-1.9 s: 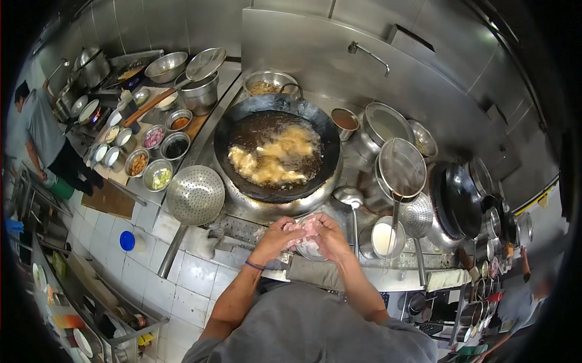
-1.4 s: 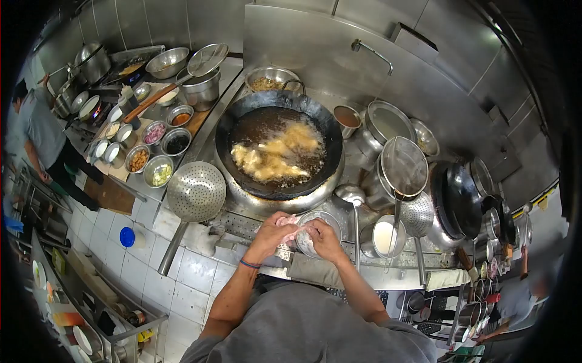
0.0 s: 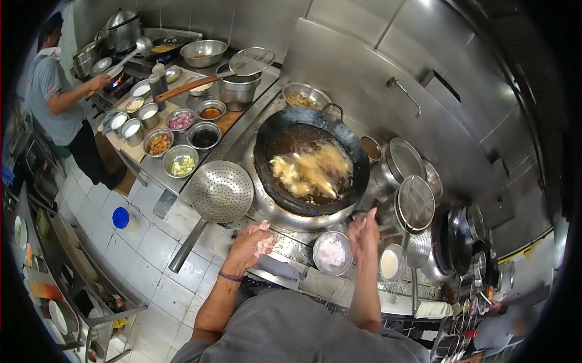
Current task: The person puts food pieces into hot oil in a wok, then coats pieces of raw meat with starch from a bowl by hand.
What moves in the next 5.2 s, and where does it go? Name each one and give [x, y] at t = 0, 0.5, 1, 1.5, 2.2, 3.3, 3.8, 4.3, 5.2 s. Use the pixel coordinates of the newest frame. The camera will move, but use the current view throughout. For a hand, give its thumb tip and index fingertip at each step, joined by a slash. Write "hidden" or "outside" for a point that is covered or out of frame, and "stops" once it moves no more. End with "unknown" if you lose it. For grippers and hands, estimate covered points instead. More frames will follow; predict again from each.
handful of starch-coated raw meat: [264, 243] [252, 233] [298, 235] [330, 240] [340, 243] [296, 242] [316, 236] [319, 243] [329, 245]
starch-coated meat piece: [357, 229] [346, 143] hidden hidden hidden hidden hidden hidden hidden
starch-coated meat piece: hidden hidden hidden hidden [355, 242] [344, 183] hidden hidden hidden
starch-coated meat piece: hidden hidden hidden hidden hidden hidden hidden [335, 238] [348, 241]
left hand: [269, 232]/[267, 227] [247, 224]/[261, 221] [300, 234]/[304, 230] [328, 246]/[331, 241] [339, 233]/[341, 234] [294, 228]/[301, 230] [319, 230]/[320, 229] [324, 235]/[325, 237] [334, 243]/[330, 243]
right hand: [372, 210]/[362, 222] [350, 137]/[342, 137] [305, 241]/[309, 228] [334, 246]/[341, 227] [358, 235]/[351, 235] [343, 183]/[348, 179] [327, 237]/[326, 231] [331, 237]/[329, 235] [337, 243]/[336, 241]

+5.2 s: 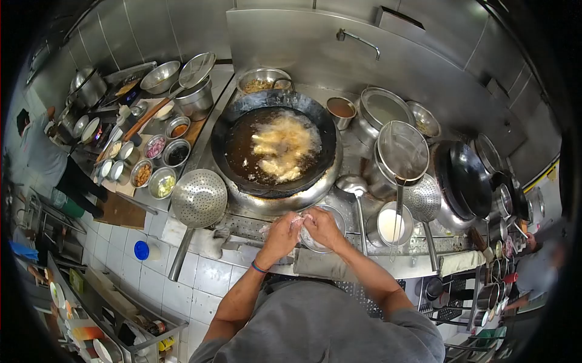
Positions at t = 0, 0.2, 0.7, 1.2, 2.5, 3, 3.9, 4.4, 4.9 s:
handful of starch-coated raw meat: [297, 223] [291, 224] [258, 230] [245, 237] [296, 218] [312, 219] [278, 220] [251, 222] [225, 226]
starch-coated meat piece: [325, 213] [330, 213] [331, 217] [243, 170] hidden hidden hidden hidden hidden
starch-coated meat piece: hidden hidden hidden hidden hidden hidden [317, 218] [300, 227] [283, 158]
left hand: [300, 221]/[298, 221] [295, 218]/[297, 220] [257, 220]/[262, 223] [238, 229]/[250, 222] [301, 218]/[300, 218] [313, 219]/[312, 220] [280, 213]/[284, 219] [253, 212]/[257, 220] [220, 209]/[227, 212]
right hand: [307, 219]/[307, 217] [327, 209]/[324, 209] [336, 198]/[338, 211] [248, 166]/[245, 158] [306, 220]/[305, 217] [320, 214]/[316, 211] [317, 215]/[315, 207] [309, 218]/[303, 216] [283, 161]/[278, 153]

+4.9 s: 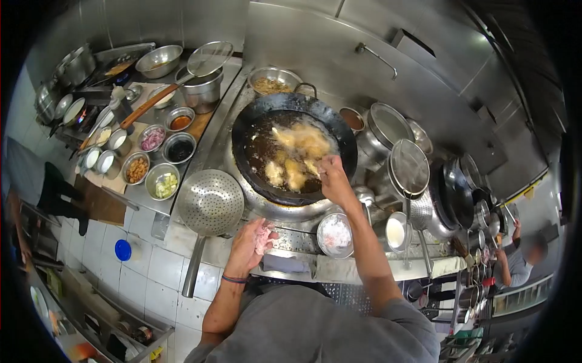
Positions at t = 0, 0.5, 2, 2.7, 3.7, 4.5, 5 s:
handful of starch-coated raw meat: [263, 239] [300, 238] [328, 235] [295, 240] [285, 235] [294, 245] [287, 255]
starch-coated meat piece: hidden hidden hidden [342, 231] [338, 221] [338, 172] hidden
left hand: [258, 220]/[264, 223] [294, 224]/[299, 222] [333, 237]/[329, 233] [301, 241]/[298, 235] [291, 234]/[287, 228] [296, 241]/[292, 235] [295, 245]/[295, 246]
right hand: [322, 172]/[318, 164] [338, 215]/[337, 203] [343, 234]/[340, 230] [348, 224]/[346, 227] [351, 208]/[345, 215] [337, 172]/[337, 182] [295, 160]/[290, 146]

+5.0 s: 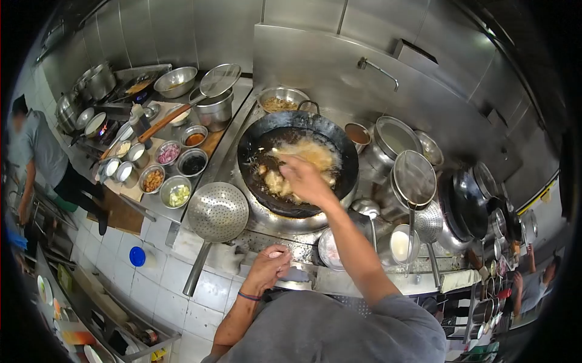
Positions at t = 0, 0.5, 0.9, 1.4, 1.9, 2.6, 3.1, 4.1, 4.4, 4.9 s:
handful of starch-coated raw meat: [279, 260] [302, 243] [318, 245] [320, 246] [328, 238] [328, 241] [327, 244] [299, 248] [303, 248] [315, 241]
left hand: [287, 251]/[288, 252] [291, 223]/[304, 241] [315, 238]/[322, 237] [314, 238]/[320, 239] [322, 234]/[324, 241] [327, 243]/[328, 239] [327, 246]/[328, 244] [298, 239]/[302, 239] [302, 239]/[304, 241] [313, 236]/[321, 234]
right hand: [285, 170]/[281, 157] [323, 242]/[323, 232] [323, 248]/[321, 238] [332, 239]/[326, 239] [330, 241]/[329, 232] [341, 235]/[336, 236] [333, 242]/[327, 233] [346, 216]/[342, 224] [341, 187]/[337, 173] [321, 245]/[318, 231]

